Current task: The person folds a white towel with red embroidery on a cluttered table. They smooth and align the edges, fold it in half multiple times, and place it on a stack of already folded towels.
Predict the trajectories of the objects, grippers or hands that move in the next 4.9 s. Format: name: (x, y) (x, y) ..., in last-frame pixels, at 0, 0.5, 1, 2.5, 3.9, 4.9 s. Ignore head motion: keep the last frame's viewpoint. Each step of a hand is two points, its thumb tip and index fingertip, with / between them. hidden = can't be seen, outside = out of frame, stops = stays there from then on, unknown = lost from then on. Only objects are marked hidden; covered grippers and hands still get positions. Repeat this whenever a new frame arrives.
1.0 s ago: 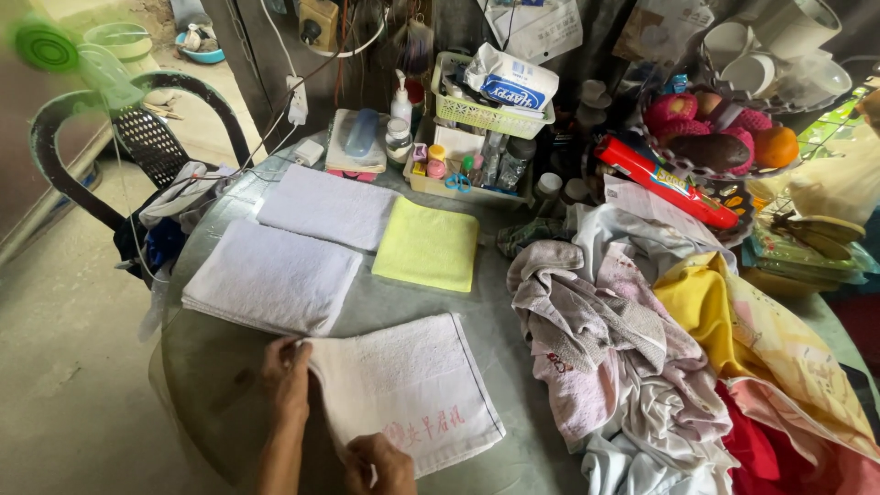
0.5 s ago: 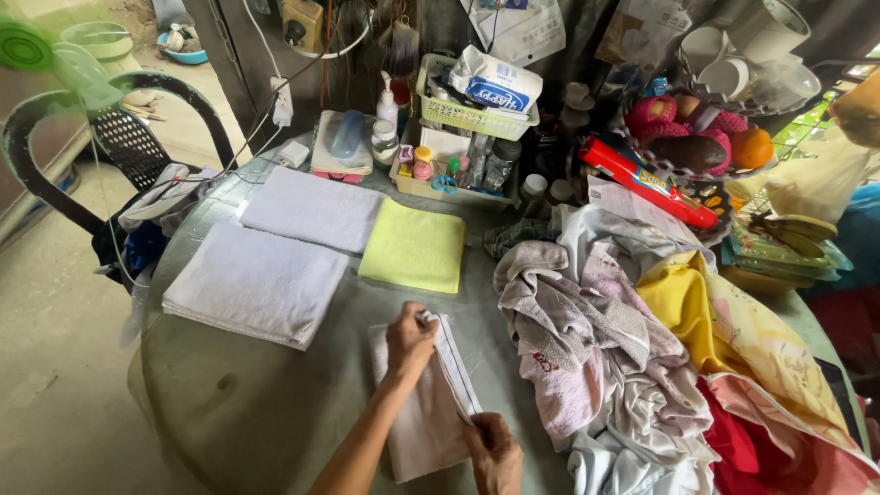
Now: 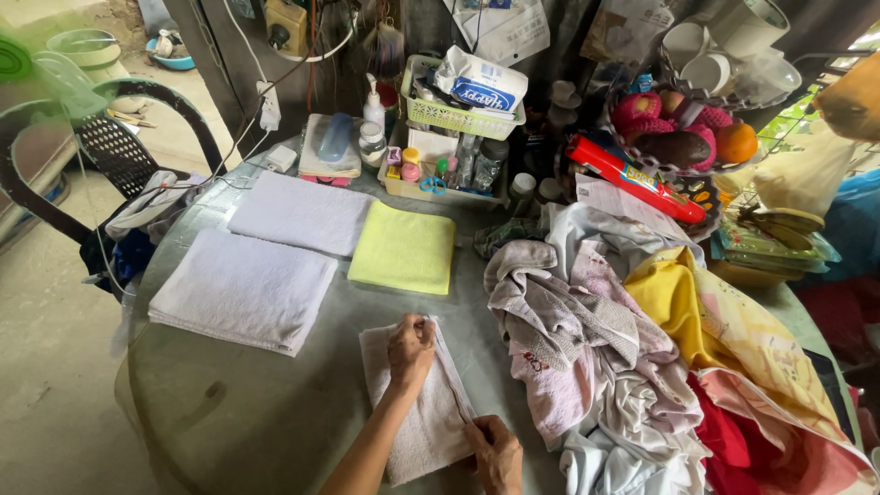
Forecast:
white towel with red embroidery: (426, 410) (423, 404) (422, 401) (416, 415) (426, 402) (416, 366)
left hand: (426, 326)/(424, 327) (418, 327)/(411, 328) (407, 330)/(396, 332) (395, 350)/(385, 321) (409, 348)/(391, 330) (416, 357)/(403, 325)
right hand: (468, 428)/(468, 429) (469, 426)/(468, 429) (473, 425)/(472, 428) (408, 346)/(416, 314) (468, 395)/(474, 401) (421, 360)/(436, 327)

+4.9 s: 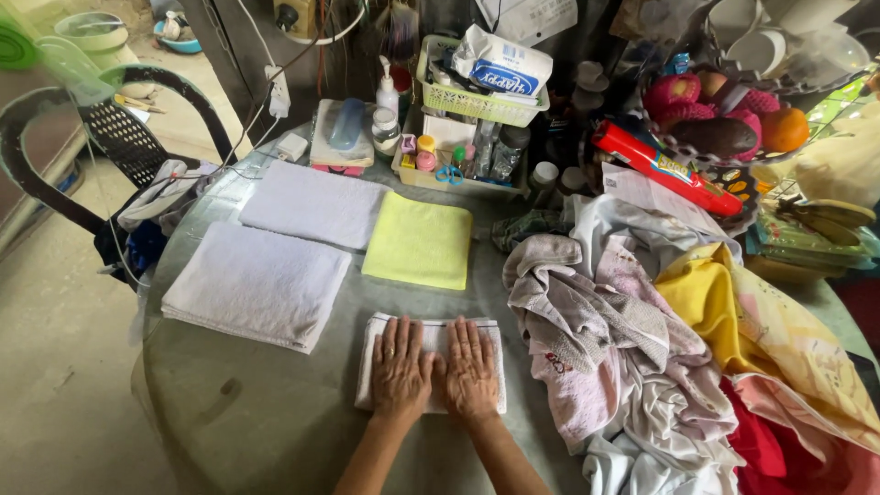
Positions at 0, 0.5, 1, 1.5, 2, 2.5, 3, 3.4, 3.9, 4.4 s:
white towel with red embroidery: (433, 364) (429, 364) (432, 364) (435, 365) (433, 380) (440, 375) (366, 250) (321, 184) (324, 204) (322, 191)
left hand: (433, 355)/(420, 322) (396, 331)/(377, 305) (380, 330)/(359, 312) (379, 338)/(369, 336) (362, 343)/(359, 332) (380, 367)/(364, 362) (305, 245)/(300, 233) (263, 170)/(259, 163) (265, 193)/(262, 182) (316, 193)/(299, 177)
right hand: (438, 358)/(454, 324) (455, 338)/(470, 309) (477, 332)/(499, 313) (481, 343)/(493, 334) (486, 363)/(502, 357) (491, 388)/(495, 381) (418, 263)/(423, 267) (369, 190)/(375, 189) (374, 215)/(381, 205) (348, 213)/(356, 190)

